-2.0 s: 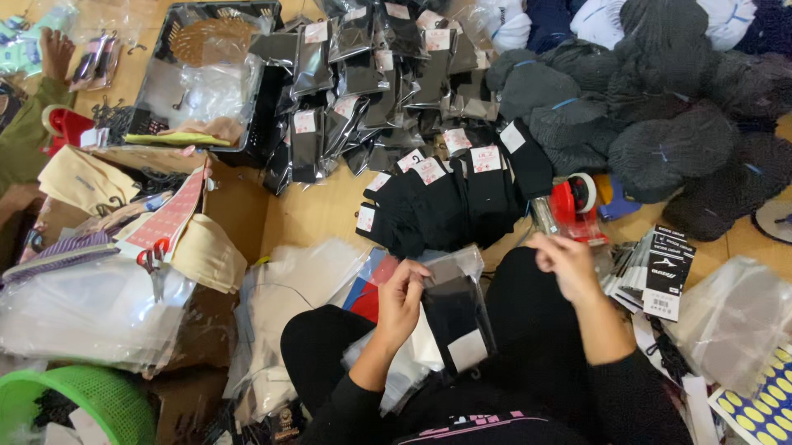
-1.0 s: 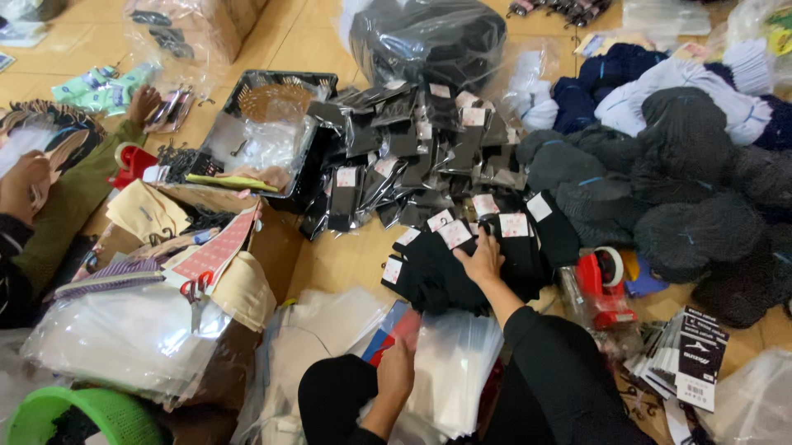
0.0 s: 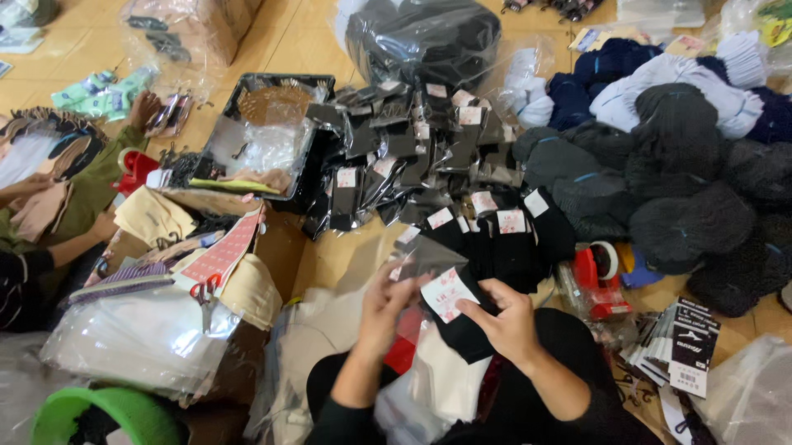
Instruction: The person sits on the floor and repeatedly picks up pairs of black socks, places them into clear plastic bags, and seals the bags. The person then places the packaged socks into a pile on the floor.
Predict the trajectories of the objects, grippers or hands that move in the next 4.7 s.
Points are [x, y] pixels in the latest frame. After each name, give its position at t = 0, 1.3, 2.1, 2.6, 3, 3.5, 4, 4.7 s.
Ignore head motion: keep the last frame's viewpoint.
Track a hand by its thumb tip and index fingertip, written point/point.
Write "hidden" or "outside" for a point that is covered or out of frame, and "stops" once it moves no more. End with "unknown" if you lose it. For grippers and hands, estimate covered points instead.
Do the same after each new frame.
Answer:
black sock pair with label: [463, 316] [464, 324] [454, 289] [457, 347] [456, 358] [449, 369] [457, 369] [446, 287]
clear plastic bag: [423, 266] [458, 337] [453, 299] [456, 351] [455, 361] [449, 371] [454, 371] [445, 290]
left hand: [421, 279]/[416, 258] [437, 328]/[441, 285] [435, 321]/[478, 326] [442, 307]/[444, 289] [456, 320]/[451, 302] [460, 340]/[448, 315] [463, 347]/[454, 320] [436, 307]/[447, 313]
right hand: [456, 303]/[464, 294] [514, 294]/[462, 327] [464, 289]/[464, 291] [464, 314]/[454, 287] [460, 295]/[455, 293] [472, 316]/[471, 315] [471, 318]/[471, 321] [473, 337]/[453, 318]

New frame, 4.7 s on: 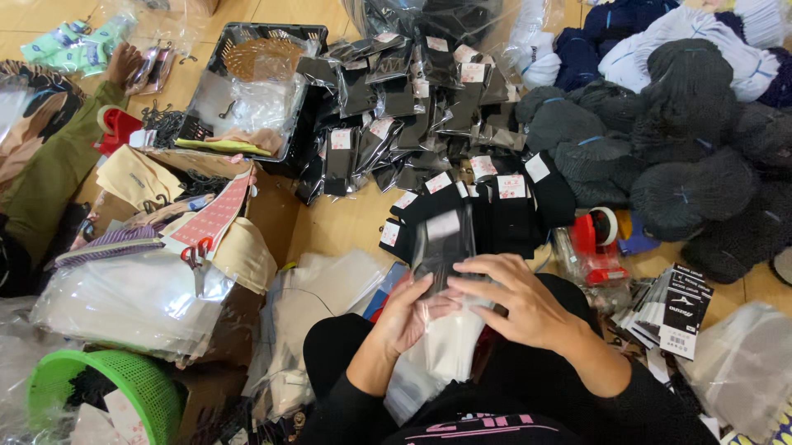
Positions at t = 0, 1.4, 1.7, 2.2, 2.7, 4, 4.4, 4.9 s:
black sock pair with label: [443, 253] [496, 349] [480, 343] [478, 323] [467, 328] [370, 83] stops
clear plastic bag: [443, 257] [495, 342] [478, 337] [474, 315] [466, 320] [370, 83] stops
black sock pair with label: [448, 200] [448, 200] [448, 200] [448, 200] [448, 200] [457, 222] [477, 266] [463, 284]
clear plastic bag: hidden hidden hidden hidden hidden [436, 316] [384, 253] [421, 239]
left hand: [433, 274]/[444, 280] [462, 277]/[475, 275] [436, 286]/[446, 287] [428, 265]/[440, 273] [429, 288]/[449, 285] [428, 317]/[418, 321] [370, 241]/[370, 251] [413, 242]/[410, 219]
right hand: [470, 303]/[450, 285] [520, 272]/[511, 276] [611, 254]/[608, 247] [608, 278]/[606, 280] [461, 285]/[468, 253] [455, 218]/[463, 211] [477, 255]/[483, 249] [460, 266]/[470, 253]

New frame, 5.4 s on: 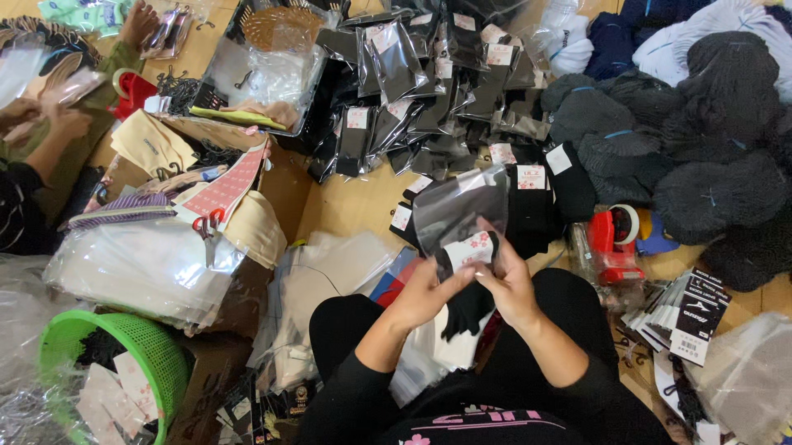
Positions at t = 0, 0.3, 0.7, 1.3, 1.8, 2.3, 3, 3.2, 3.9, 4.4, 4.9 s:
black sock pair with label: [469, 279] [463, 283] [433, 271] [452, 232] [469, 316] [487, 314] [478, 331] [475, 323] [468, 315] [401, 39] [401, 39]
clear plastic bag: [460, 220] [444, 252] [436, 303] [454, 252] [462, 322] [486, 308] [476, 326] [473, 319] [467, 310] [401, 45] [401, 45]
left hand: [479, 271]/[479, 249] [463, 292]/[463, 263] [420, 291]/[416, 244] [425, 282]/[473, 298] [458, 275]/[445, 250] [476, 268]/[491, 262] [444, 261]/[456, 263] [439, 257]/[451, 263] [438, 267]/[453, 262] [425, 303]/[421, 297] [445, 292]/[443, 309]
right hand: [468, 263]/[480, 226] [464, 269]/[468, 264] [468, 296]/[461, 305] [466, 244]/[473, 251] [482, 371]/[477, 378] [508, 269]/[507, 261] [617, 263]/[628, 262] [645, 276]/[636, 276] [467, 273]/[474, 269] [467, 176]/[478, 163] [487, 214]/[491, 197]

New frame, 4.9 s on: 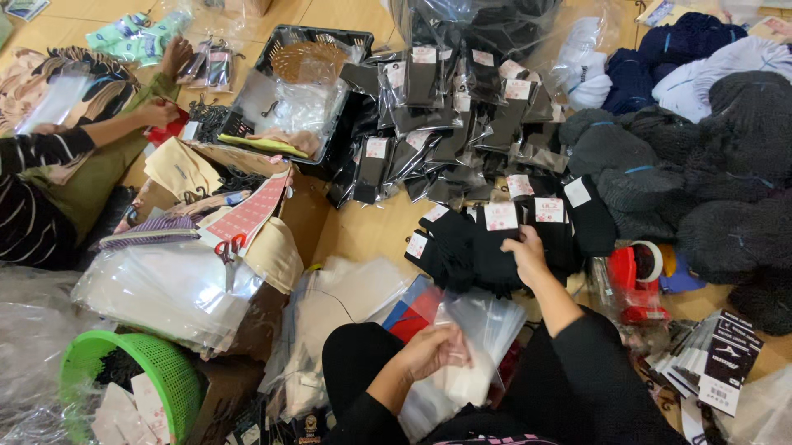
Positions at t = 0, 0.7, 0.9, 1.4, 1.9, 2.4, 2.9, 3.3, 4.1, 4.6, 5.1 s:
black sock pair with label: [497, 250] [495, 310] [485, 317] [478, 320] [485, 359] [457, 304] [459, 315] [474, 359] [512, 366] [499, 350] [483, 353]
clear plastic bag: [468, 344] [430, 244] [445, 265] [468, 251] [480, 364] [465, 311] [461, 323] [484, 345] [505, 361] [495, 346] [481, 349]
left hand: [459, 328]/[457, 345] [420, 242]/[426, 257] [431, 248]/[434, 254] [481, 302]/[481, 278] [463, 342]/[479, 305] [477, 315]/[473, 260] [419, 290]/[482, 317] [470, 312]/[492, 302] [466, 310]/[482, 306] [452, 293]/[465, 291] [448, 310]/[462, 309]
right hand: [503, 246]/[507, 229] [492, 294]/[502, 278] [479, 294]/[484, 288] [488, 292]/[494, 261] [483, 300]/[482, 297] [488, 307]/[480, 316] [462, 337]/[468, 345] [500, 342]/[497, 351] [572, 282]/[566, 279] [653, 323]/[650, 326] [480, 304]/[484, 300]

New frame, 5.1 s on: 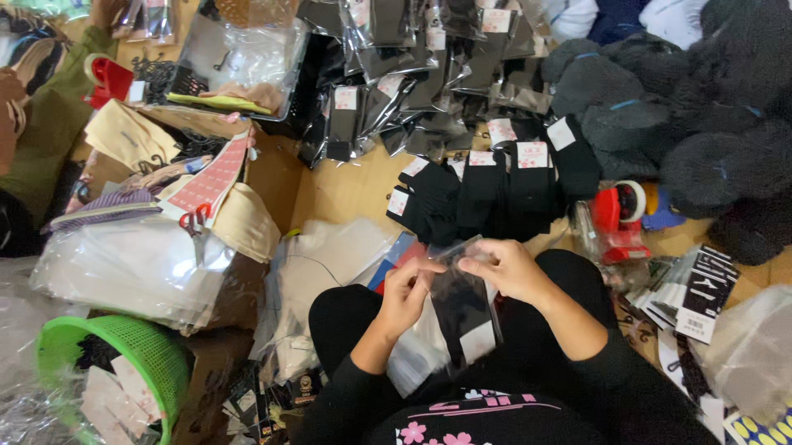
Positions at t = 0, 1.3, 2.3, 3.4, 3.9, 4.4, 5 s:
black sock pair with label: [464, 311] [395, 11] stops
clear plastic bag: [463, 307] [396, 16] stops
black sock pair with label: [480, 194] [469, 204] [448, 284] [450, 295] [439, 266] [437, 319] [463, 292]
clear plastic bag: hidden [426, 299] [444, 213] [455, 297] [446, 271] [444, 319] [467, 292]
left hand: [428, 270]/[442, 268] [406, 248]/[416, 259] [448, 270]/[442, 229] [452, 327]/[443, 263] [434, 326]/[466, 318] [421, 256]/[420, 264] [454, 315]/[446, 255]
right hand: [461, 261]/[465, 256] [485, 232]/[469, 188] [451, 255]/[453, 227] [476, 286]/[478, 272] [453, 254]/[455, 260] [439, 311]/[427, 266] [484, 237]/[484, 233]

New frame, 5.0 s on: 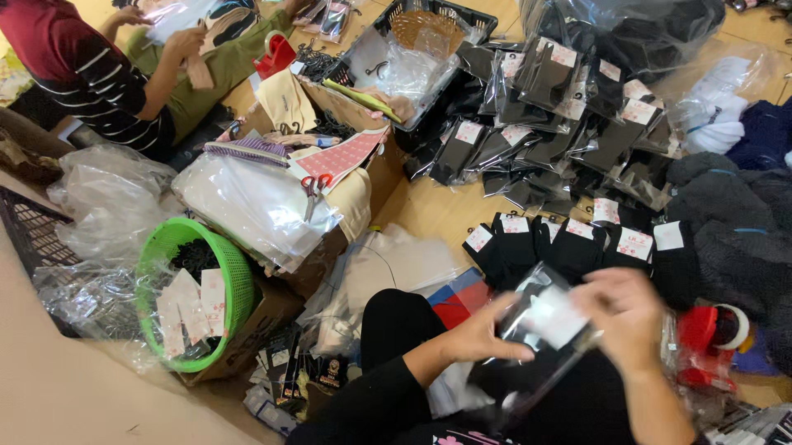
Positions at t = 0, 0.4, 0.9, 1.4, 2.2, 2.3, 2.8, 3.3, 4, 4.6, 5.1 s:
black sock pair with label: [535, 340] [536, 313] [576, 385] [566, 383] [584, 375] [569, 374] [611, 68] stops
clear plastic bag: [532, 344] [533, 323] [577, 375] [565, 377] [583, 367] [570, 367] [607, 73] stops
black sock pair with label: [626, 266] [626, 266] [626, 266] [626, 266] [626, 266] [626, 266] [626, 266] [609, 277] [582, 324] [536, 311] [527, 369]
clear plastic bag: hidden hidden hidden hidden hidden hidden [500, 343] [494, 339] [516, 252] [548, 250] [514, 334]
left hand: [528, 355]/[534, 298] [531, 314]/[536, 310] [558, 306]/[582, 309] [521, 310]/[535, 316] [544, 310]/[562, 320] [536, 312]/[559, 319] [485, 337]/[473, 319] [480, 321]/[457, 323] [512, 235]/[509, 239] [556, 281]/[562, 256] [517, 348]/[549, 327]
right hand: [578, 296]/[581, 293] [545, 359]/[524, 343] [609, 321]/[600, 310] [710, 364]/[723, 368] [576, 325]/[604, 287] [548, 317]/[567, 288] [594, 210]/[616, 200] [612, 262]/[626, 269] [588, 316]/[603, 302] [552, 298]/[570, 266] [531, 330]/[515, 327]

